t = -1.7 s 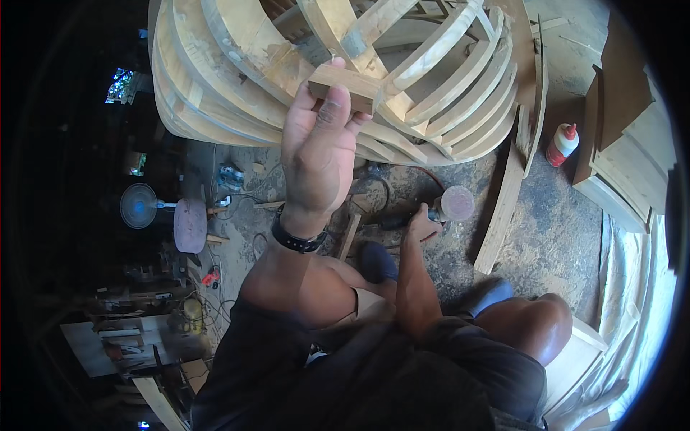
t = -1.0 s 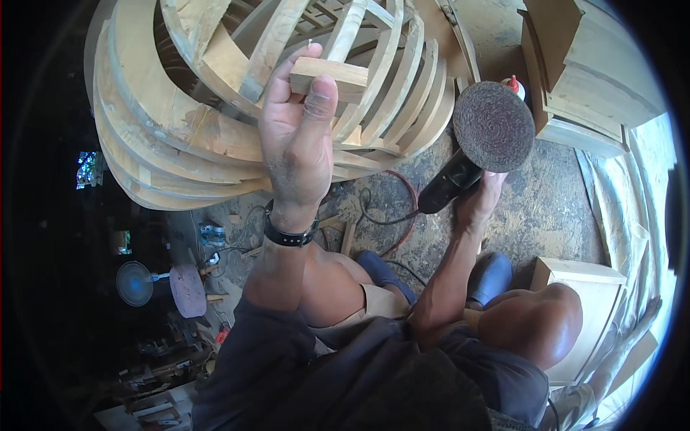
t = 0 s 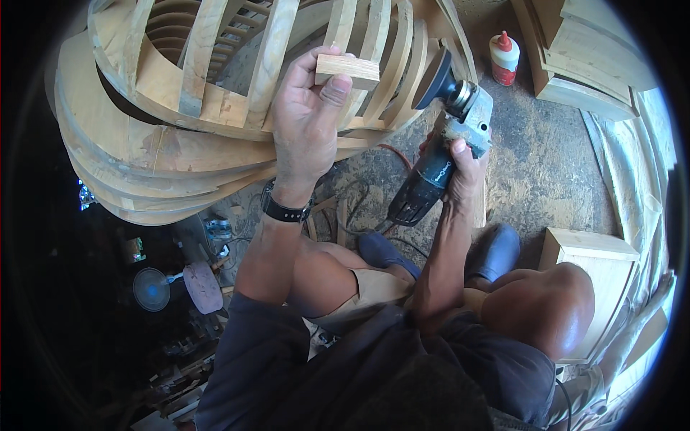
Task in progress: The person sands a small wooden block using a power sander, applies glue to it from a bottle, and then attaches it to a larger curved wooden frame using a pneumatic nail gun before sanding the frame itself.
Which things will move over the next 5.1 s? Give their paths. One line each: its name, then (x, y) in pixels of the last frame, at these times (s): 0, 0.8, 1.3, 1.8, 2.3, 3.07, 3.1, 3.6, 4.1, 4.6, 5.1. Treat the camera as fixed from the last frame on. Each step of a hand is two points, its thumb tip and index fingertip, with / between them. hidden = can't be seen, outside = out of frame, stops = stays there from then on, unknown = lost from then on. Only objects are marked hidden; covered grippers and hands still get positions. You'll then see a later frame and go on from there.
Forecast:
small wooden block: (347, 71) (368, 67) (372, 66) (375, 66) (377, 68) (379, 70) (378, 70) (377, 68) (375, 66) (381, 67) (382, 69)
left hand: (341, 76)/(335, 46) (367, 68)/(359, 45) (373, 68)/(365, 47) (378, 69)/(369, 47) stops
right hand: (456, 139)/(445, 118) (472, 138)/(416, 121) (477, 138)/(417, 121) (476, 138)/(418, 120) (475, 138)/(420, 120) (477, 137)/(421, 121) (477, 137)/(421, 121) (477, 137)/(420, 120) (477, 138)/(418, 118) (483, 138)/(420, 120) (485, 141)/(420, 120)

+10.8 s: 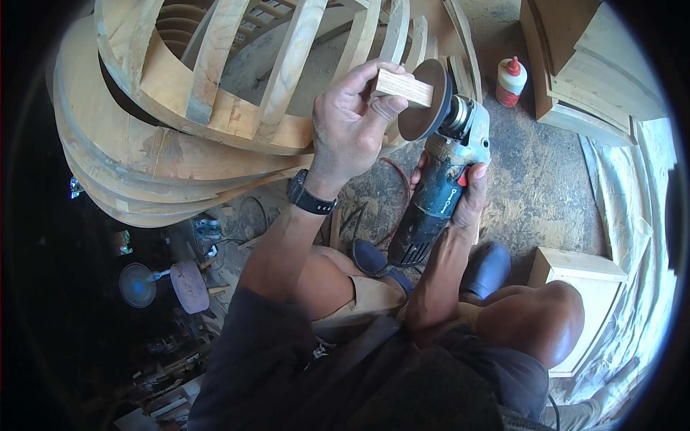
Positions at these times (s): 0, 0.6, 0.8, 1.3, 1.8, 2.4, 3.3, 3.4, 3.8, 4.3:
small wooden block: (404, 88) (404, 92) (407, 93) (356, 84) (372, 100) (380, 95) (387, 102) (388, 102) (388, 102) (352, 91)
angle grinder with sanding disc: (443, 175) (443, 176) (444, 176) (467, 178) (443, 181) (442, 182) (437, 182) (438, 181) (438, 181) (470, 184)
left hand: (406, 95)/(401, 68) (407, 98)/(401, 69) (407, 98)/(404, 73) (315, 85)/(356, 60) (371, 107)/(365, 71) (380, 103)/(374, 70) (389, 114)/(380, 76) (391, 115)/(382, 78) (390, 110)/(385, 79) (336, 101)/(330, 55)
right hand: (489, 167)/(434, 142) (489, 167)/(434, 141) (493, 169)/(436, 141) (497, 176)/(465, 143) (469, 188)/(438, 141) (480, 180)/(432, 144) (481, 177)/(426, 146) (481, 177)/(427, 146) (482, 177)/(426, 145) (508, 185)/(464, 144)

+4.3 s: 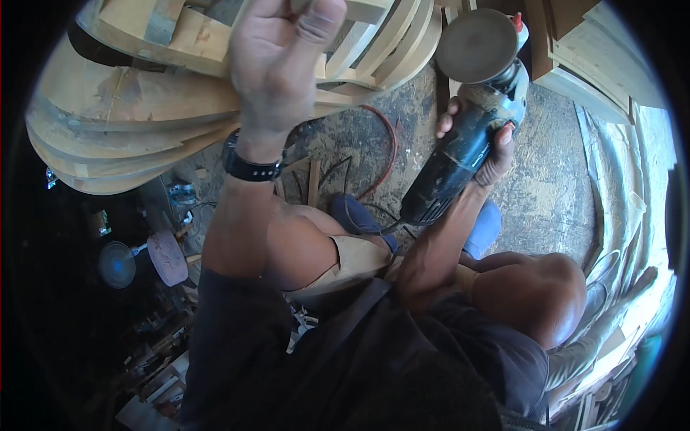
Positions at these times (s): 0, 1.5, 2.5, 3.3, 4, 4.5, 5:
small wooden block: (354, 8) (292, 35) (436, 20) outside outside outside outside
angle grinder with sanding disc: (472, 131) (427, 163) stops
left hand: (336, 12)/outside (277, 53)/outside (441, 39)/outside outside outside outside outside
right hand: (515, 135)/(466, 91) (429, 153)/(419, 157) outside outside outside outside outside

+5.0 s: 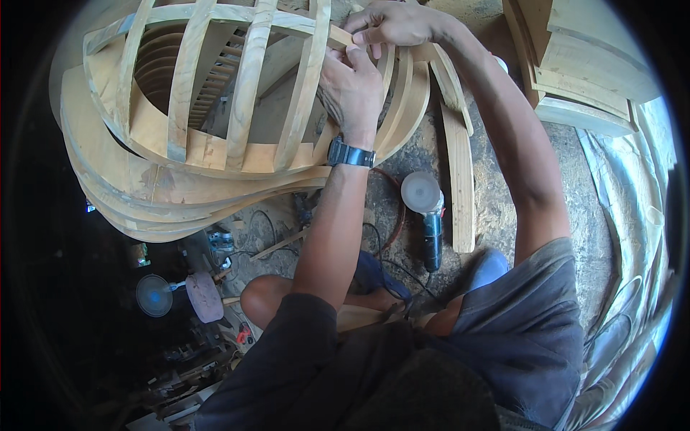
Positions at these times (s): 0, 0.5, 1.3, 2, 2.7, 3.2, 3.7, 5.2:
small wooden block: (341, 38) (332, 48) (328, 53) (323, 55) (325, 56) (325, 55) (331, 47) (412, 86)
white and red glue bottle: (500, 67) (500, 67) (500, 67) (500, 67) (500, 67) (500, 67) (492, 74) (602, 41)
left hand: (353, 41)/(354, 55) (346, 48)/(342, 55) (336, 55)/(337, 64) (339, 56)/(335, 66) (344, 67)/(337, 61) (342, 65)/(336, 64) (343, 44)/(343, 57) (414, 100)/(420, 76)
right hand: (374, 50)/(347, 47) (344, 44)/(334, 48) (348, 47)/(333, 50) (351, 49)/(334, 55) (356, 53)/(329, 48) (353, 53)/(332, 40) (491, 74)/(490, 66) unknown

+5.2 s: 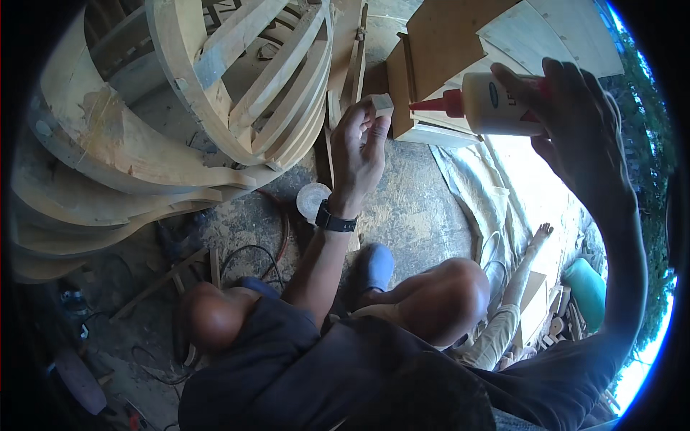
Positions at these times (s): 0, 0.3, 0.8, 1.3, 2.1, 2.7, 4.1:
small wooden block: (381, 106) (399, 106) (395, 102) (398, 103) (403, 105) (391, 103) (388, 104)
white and red glue bottle: (505, 103) (504, 68) (489, 48) (491, 47) (499, 48) (473, 49) (482, 43)
left hand: (387, 115)/(382, 101) (403, 118)/(399, 100) (398, 111)/(398, 100) (402, 114)/(399, 101) (405, 118)/(402, 99) (397, 114)/(393, 96) (392, 112)/(385, 90)
right hand: (549, 123)/(508, 69) (571, 77)/(540, 30) (561, 14)/outside (582, 20)/outside (567, 120)/(558, 77) (537, 190)/(535, 151) (588, 121)/(582, 76)

